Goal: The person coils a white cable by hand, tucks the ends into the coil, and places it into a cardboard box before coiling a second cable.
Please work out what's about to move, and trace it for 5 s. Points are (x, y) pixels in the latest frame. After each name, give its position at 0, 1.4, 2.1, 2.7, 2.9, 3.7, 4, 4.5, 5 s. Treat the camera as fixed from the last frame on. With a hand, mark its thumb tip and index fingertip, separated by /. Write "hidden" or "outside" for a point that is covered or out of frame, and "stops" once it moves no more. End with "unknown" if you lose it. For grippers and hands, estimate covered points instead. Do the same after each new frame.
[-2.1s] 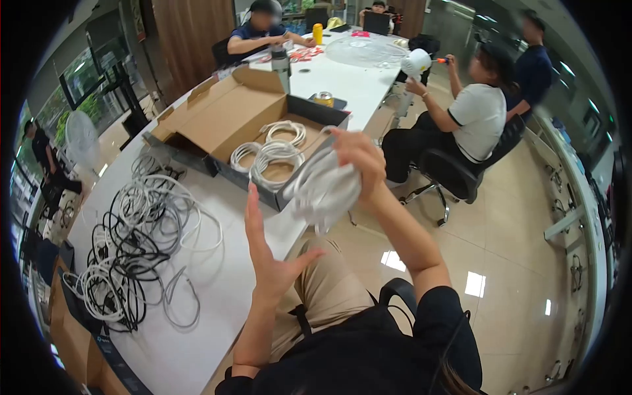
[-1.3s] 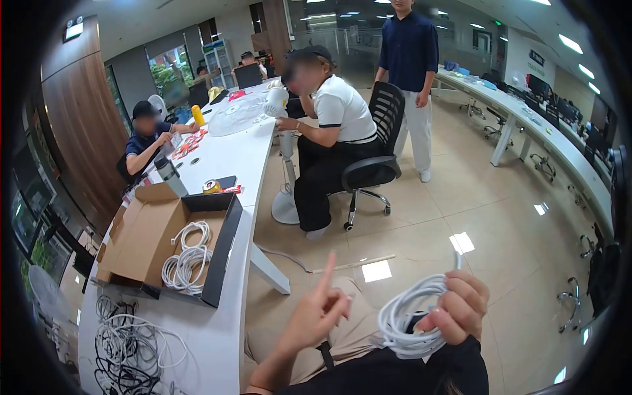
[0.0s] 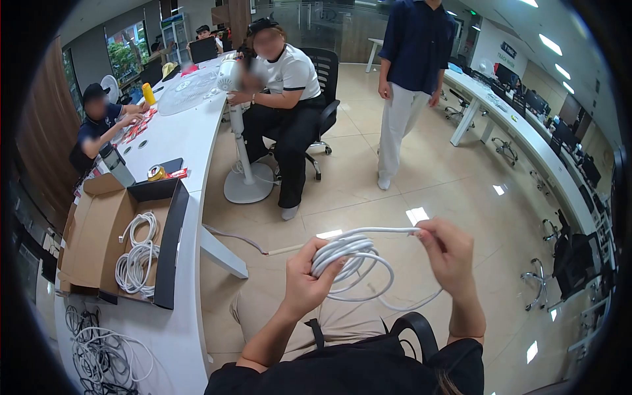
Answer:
coiled white cable: (351, 263) (351, 310) (391, 307) (399, 354) (390, 325) (323, 294) (338, 308) (373, 342) (414, 338)
left hand: (341, 256)/(337, 251) (323, 299)/(337, 303) (338, 299)/(366, 303) (346, 341)/(388, 333) (370, 315)/(385, 305) (267, 300)/(299, 281) (289, 337)/(327, 323) (364, 349)/(369, 307) (411, 340)/(416, 327)
right hand: (418, 230)/(419, 230) (367, 300)/(392, 290) (425, 322)/(434, 289) (424, 327)/(411, 314) (399, 299)/(392, 283) (384, 292)/(365, 279) (362, 293)/(354, 293) (388, 327)/(400, 318) (426, 323)/(441, 313)

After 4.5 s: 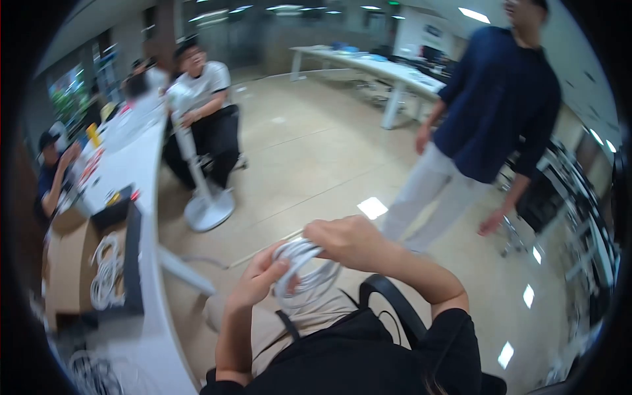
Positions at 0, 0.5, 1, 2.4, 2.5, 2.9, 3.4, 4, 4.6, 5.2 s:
coiled white cable: (304, 271) (345, 260) (361, 252) (329, 209) (329, 208) (332, 219) (353, 235) (352, 243) (354, 244) (331, 243)
left hand: (287, 266)/(296, 246) (340, 261)/(342, 250) (351, 255)/(351, 246) (318, 209)/(323, 210) (311, 204)/(322, 205) (300, 210)/(321, 219) (318, 221)/(337, 233) (325, 241)/(337, 245) (333, 242)/(339, 248) (307, 223)/(321, 238)
right hand: (314, 254)/(319, 239) (352, 245)/(361, 231) (380, 244)/(380, 214) (357, 202)/(355, 196) (353, 204)/(350, 199) (349, 221)/(352, 204) (350, 227)/(346, 193) (357, 248)/(347, 224) (351, 255)/(351, 201) (329, 229)/(333, 209)

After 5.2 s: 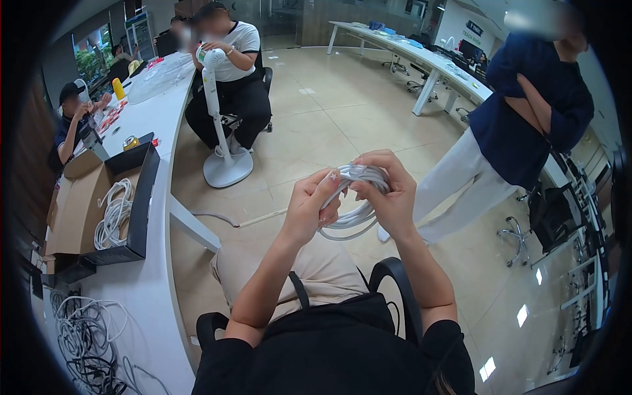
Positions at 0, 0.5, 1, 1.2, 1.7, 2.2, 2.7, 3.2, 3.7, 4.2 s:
coiled white cable: (353, 197) (352, 202) (353, 181) (349, 182) (333, 191) (340, 187) (327, 189) (316, 192) (313, 192) (335, 174)
left hand: (331, 173)/(343, 192) (330, 174)/(343, 193) (340, 189)/(316, 155) (307, 181)/(330, 174) (293, 172)/(303, 198) (296, 179)/(301, 158) (297, 175)/(312, 171) (291, 178)/(299, 188) (290, 180)/(302, 187) (139, 248)/(112, 235)
right hand: (352, 183)/(360, 163) (351, 187)/(360, 169) (371, 166)/(383, 154) (369, 165)/(378, 156) (347, 182)/(359, 174) (345, 186)/(368, 175) (330, 188)/(346, 175) (327, 184)/(338, 175) (316, 186)/(331, 174) (345, 170)/(363, 162)

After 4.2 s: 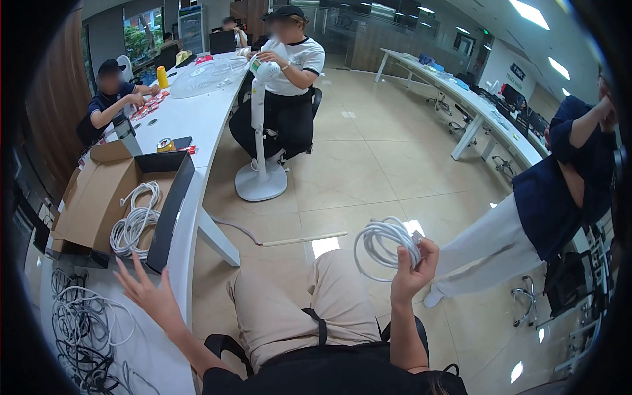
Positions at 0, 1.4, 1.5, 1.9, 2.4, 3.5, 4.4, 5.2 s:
coiled white cable: (387, 248) (262, 191) (212, 180) (148, 163) (159, 180) (163, 181) (161, 184) (156, 186)
left hand: (160, 272)/(133, 255) (192, 273)/(151, 250) (192, 274)/(151, 251) (194, 277)/(151, 255) stops
right hand: (398, 247)/(417, 241) (295, 170)/(281, 175) (239, 152)/(234, 158) (155, 142)/(164, 144) (156, 173)/(148, 165) (167, 196)/(157, 167) (172, 203)/(171, 176) (152, 186)/(158, 158)

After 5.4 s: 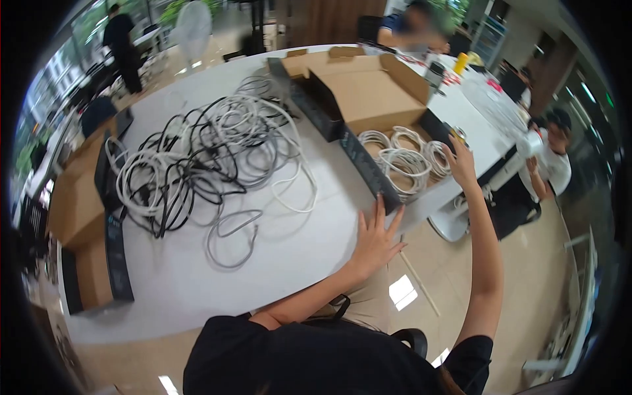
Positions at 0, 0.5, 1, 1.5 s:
loosely looped white cable: (244, 120) (244, 120) (243, 117) (284, 132)
left hand: (404, 244)/(402, 206) (295, 255)/(289, 226) (228, 236)/(227, 213) (261, 210)/(271, 161)
right hand: (445, 147)/(450, 137) (316, 203)/(314, 186) (377, 132)/(371, 136) (583, 182)/(564, 166)

